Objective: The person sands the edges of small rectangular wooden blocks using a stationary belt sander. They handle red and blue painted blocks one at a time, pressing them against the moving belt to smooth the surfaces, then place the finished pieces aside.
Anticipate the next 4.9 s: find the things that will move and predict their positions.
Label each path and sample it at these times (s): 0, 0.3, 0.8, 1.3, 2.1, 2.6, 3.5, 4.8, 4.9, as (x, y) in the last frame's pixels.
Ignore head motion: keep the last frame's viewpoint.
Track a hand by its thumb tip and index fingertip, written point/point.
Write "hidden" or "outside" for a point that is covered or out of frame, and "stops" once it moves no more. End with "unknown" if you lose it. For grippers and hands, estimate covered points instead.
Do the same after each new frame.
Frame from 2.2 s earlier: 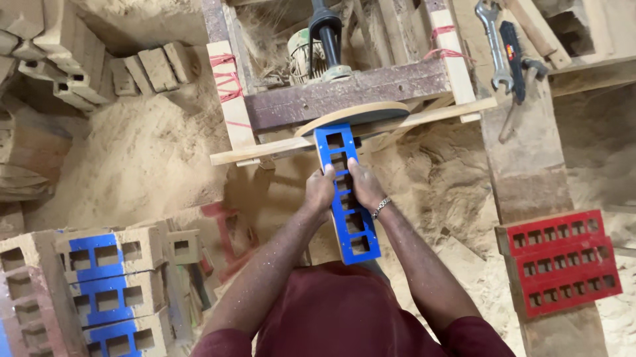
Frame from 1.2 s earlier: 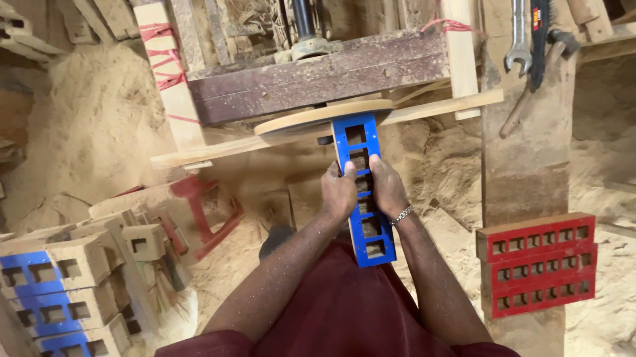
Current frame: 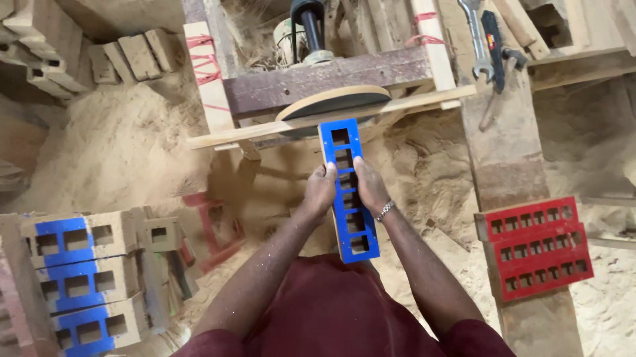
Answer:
blue wooden block with square holes: (349, 190) (336, 174) (370, 148) (408, 152) (316, 174) (286, 131) (343, 91) outside outside
left hand: (333, 163)/(345, 169) (322, 156)/(331, 162) (354, 144)/(356, 148) (387, 134)/(378, 138) (284, 185)/(301, 187) (262, 135)/(274, 133) (316, 117)/(325, 128) (357, 200)/(354, 205) (330, 200)/(328, 206)
right hand: (359, 159)/(347, 164) (343, 150)/(335, 168) (377, 138)/(367, 151) (409, 128)/(396, 144) (395, 181)/(386, 169) (362, 118)/(347, 120) (404, 100)/(393, 108) (563, 213)/(577, 199) (550, 206)/(563, 203)

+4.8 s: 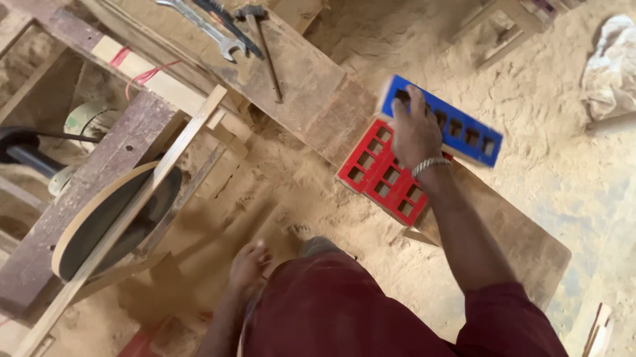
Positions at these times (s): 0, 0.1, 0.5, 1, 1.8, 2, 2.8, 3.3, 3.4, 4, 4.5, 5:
blue wooden block with square holes: (442, 121) (439, 128) (410, 135) stops
dark red wooden block with square holes: outside outside outside outside outside outside (186, 318) (87, 319) (79, 324) (109, 277) (144, 214) (177, 165)
left hand: (259, 243)/(264, 244) (242, 260)/(248, 262) (232, 305)/(241, 306) outside outside outside (172, 349)/(172, 340) (91, 333)/(99, 334) (87, 337)/(96, 338) (116, 299)/(121, 297) (144, 238)/(152, 240) (170, 188)/(179, 192)
right hand: (398, 123)/(397, 101) (393, 113)/(400, 101) (328, 69)/(335, 47) (208, 244)/(202, 229) (238, 268)/(232, 254) (215, 303)/(201, 284) (234, 261)/(230, 254) (126, 245)/(141, 262) (122, 249)/(139, 263) (157, 200)/(169, 219) (186, 139)/(195, 157) (215, 97)/(226, 113)

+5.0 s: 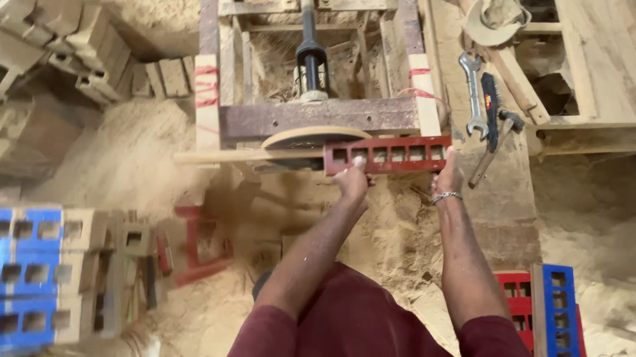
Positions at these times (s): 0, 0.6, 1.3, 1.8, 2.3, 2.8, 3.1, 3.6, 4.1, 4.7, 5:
dark red wooden block with square holes: (389, 155) (325, 200) (278, 160) (341, 158) (399, 145) (364, 230) (320, 225) (302, 211) (329, 201) (355, 195) (348, 220)
left hand: (361, 158)/(359, 165) (282, 207)/(283, 202) (249, 173)/(253, 178) (312, 172)/(314, 175) (371, 156)/(373, 161) (344, 250)/(331, 207) (312, 216)/(316, 202) (292, 179)/(303, 188) (317, 176)/(324, 185) (345, 165)/(351, 180) (331, 234)/(342, 204)
right hand: (454, 148)/(440, 160) (402, 212)/(379, 201) (344, 154)/(335, 160) (409, 151)/(399, 153) (467, 135)/(450, 149) (360, 244)/(378, 220) (336, 206)/(334, 201) (312, 173)/(304, 185) (341, 170)/(335, 179) (366, 159)/(360, 172) (367, 220)/(361, 201)

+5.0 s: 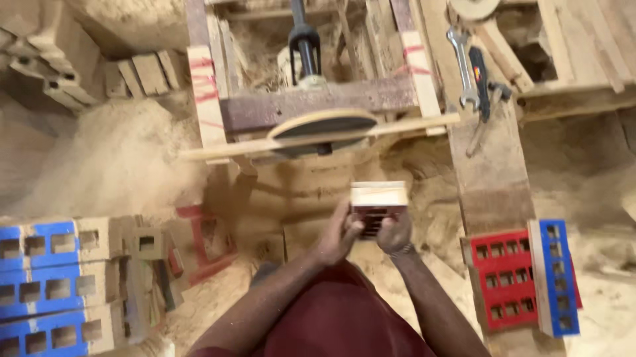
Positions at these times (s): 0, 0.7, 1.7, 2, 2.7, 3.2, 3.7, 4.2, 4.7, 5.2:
dark red wooden block with square holes: (379, 206) (322, 202) (374, 185) (362, 215) (280, 173) (260, 159) (318, 146) (374, 135) (394, 157) (334, 174)
left hand: (363, 222)/(366, 192) (306, 172)/(313, 185) (361, 157)/(361, 164) (348, 206)/(348, 192) (252, 185)/(247, 176) (234, 169)/(236, 167) (295, 156)/(288, 151) (351, 148)/(345, 145) (363, 174)/(350, 157) (297, 190)/(291, 177)
right hand: (393, 204)/(383, 188) (329, 164)/(325, 177) (383, 149)/(375, 163) (365, 197)/(373, 189) (349, 163)/(330, 176) (319, 148)/(319, 155) (383, 136)/(372, 148) (438, 120)/(425, 134) (472, 154)/(444, 152) (410, 171)/(386, 176)

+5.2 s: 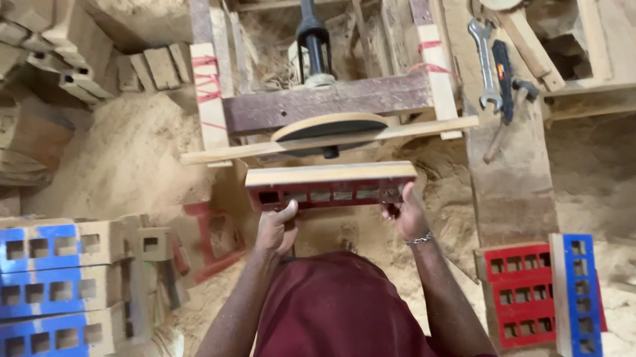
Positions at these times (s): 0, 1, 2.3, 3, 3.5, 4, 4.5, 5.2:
dark red wooden block with square holes: (331, 185) (338, 156) (343, 217) (330, 209) (357, 201) (388, 190) (391, 221) (321, 205)
left hand: (293, 201)/(288, 187) (315, 169)/(310, 165) (334, 215)/(338, 202) (313, 178)/(322, 187) (341, 174)/(348, 182) (374, 163)/(375, 171) (376, 258)/(371, 239) (277, 212)/(297, 207)
right hand: (411, 186)/(386, 189) (404, 141)/(392, 150) (356, 201)/(360, 188) (333, 170)/(326, 182) (363, 166)/(354, 176) (394, 155)/(384, 168) (405, 240)/(412, 218) (386, 230)/(396, 214)

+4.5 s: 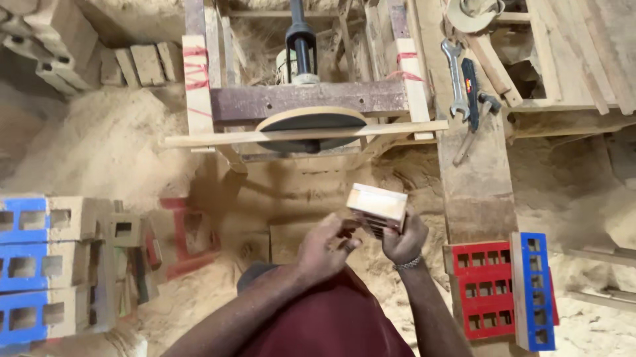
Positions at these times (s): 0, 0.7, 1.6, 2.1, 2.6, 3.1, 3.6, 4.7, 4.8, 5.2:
dark red wooden block with square holes: (377, 210) (309, 193) (281, 131) (306, 131) (360, 133) (400, 120) (452, 195) (488, 290) (496, 286) hidden
left hand: (360, 244)/(356, 226) (266, 196)/(285, 194) (256, 132)/(264, 142) (283, 134)/(290, 142) (339, 133)/(347, 146) (383, 118)/(388, 129) (395, 169)/(404, 194) (274, 216)/(271, 224) (277, 224)/(275, 229) (198, 224)/(188, 213)
right hand: (389, 228)/(396, 209) (371, 217)/(381, 204) (339, 129)/(332, 135) (366, 129)/(355, 135) (419, 126)/(404, 133) (459, 119)/(441, 127) (520, 234)/(509, 223) (472, 241)/(485, 237) (472, 236)/(483, 244) (353, 234)/(361, 219)

